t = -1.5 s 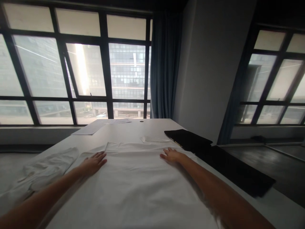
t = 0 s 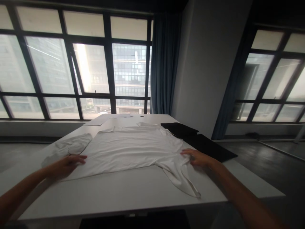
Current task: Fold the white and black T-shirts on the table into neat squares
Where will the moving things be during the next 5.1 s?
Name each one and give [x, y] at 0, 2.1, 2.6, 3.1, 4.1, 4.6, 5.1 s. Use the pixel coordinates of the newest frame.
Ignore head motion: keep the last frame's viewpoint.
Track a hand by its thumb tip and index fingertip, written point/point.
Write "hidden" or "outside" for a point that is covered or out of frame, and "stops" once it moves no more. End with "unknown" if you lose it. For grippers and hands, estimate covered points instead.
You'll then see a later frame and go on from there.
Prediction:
white T-shirt: [133, 149] [133, 150] [134, 153] [133, 152] [133, 160] [130, 160] [129, 160]
left hand: [81, 164]/[86, 164] [83, 156]/[84, 151] unknown

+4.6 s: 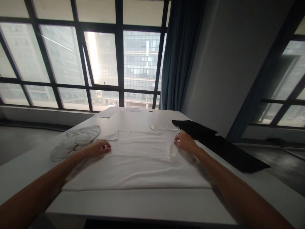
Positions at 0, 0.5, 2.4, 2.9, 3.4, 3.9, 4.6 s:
white T-shirt: [139, 158] [138, 157] [148, 162] [143, 163] [143, 161] [142, 162] [137, 160]
left hand: [111, 149]/[110, 149] [114, 137]/[113, 138] [97, 137]/[98, 133] [114, 147]/[113, 145] [115, 144]/[112, 146] [114, 140]/[112, 145] [106, 142]/[107, 140]
right hand: [175, 141]/[175, 142] [159, 131]/[160, 126] [201, 137]/[205, 148] [190, 149]/[190, 140] [176, 162]/[179, 158] [176, 149]/[181, 149] [182, 141]/[177, 133]

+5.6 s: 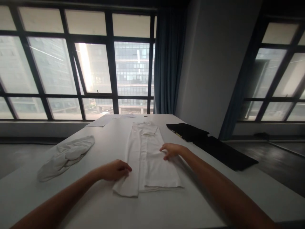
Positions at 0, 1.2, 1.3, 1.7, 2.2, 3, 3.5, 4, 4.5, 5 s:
white T-shirt: [147, 155] [152, 154] [151, 155] [147, 155] [142, 153] [149, 155] [152, 172] [147, 160] [146, 155] [148, 161]
left hand: [128, 171]/[129, 172] [151, 183]/[150, 183] [150, 183]/[149, 183] [138, 167]/[137, 155] [136, 166]/[137, 156] [143, 189]/[139, 187] [147, 172]/[144, 177] [136, 134]/[136, 133] [132, 129]/[132, 129] [141, 142]/[138, 136]

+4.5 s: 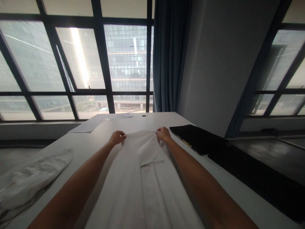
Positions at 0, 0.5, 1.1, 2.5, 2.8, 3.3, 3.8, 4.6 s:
white T-shirt: [144, 175] [147, 190] [145, 185] [146, 183] [146, 190] [142, 211] [146, 208] outside
left hand: [125, 137]/[125, 137] [136, 159]/[132, 149] [136, 159]/[131, 150] [123, 182]/[125, 169] outside/[139, 206] outside outside outside
right hand: [157, 136]/[157, 133] [152, 168]/[153, 158] [151, 169]/[155, 159] [166, 174]/[165, 163] [155, 228]/[149, 200] outside [185, 210]/[172, 193] outside

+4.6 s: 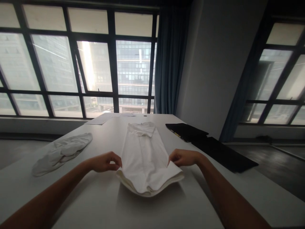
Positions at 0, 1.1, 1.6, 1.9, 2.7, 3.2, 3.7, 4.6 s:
white T-shirt: [145, 156] [143, 149] [142, 155] [142, 155] [144, 155] [143, 148] [142, 154] [142, 154]
left hand: [121, 169]/[121, 171] [132, 170]/[137, 159] [129, 169]/[131, 158] [128, 162]/[130, 153] [123, 159]/[126, 162] [119, 141]/[123, 142] [133, 159]/[135, 151] [122, 157]/[119, 150]
right hand: [170, 166]/[169, 168] [152, 162]/[153, 153] [150, 164]/[151, 157] [152, 157]/[151, 149] [163, 158]/[161, 158] [164, 139]/[161, 142] [151, 153]/[152, 145] [151, 137]/[154, 141]

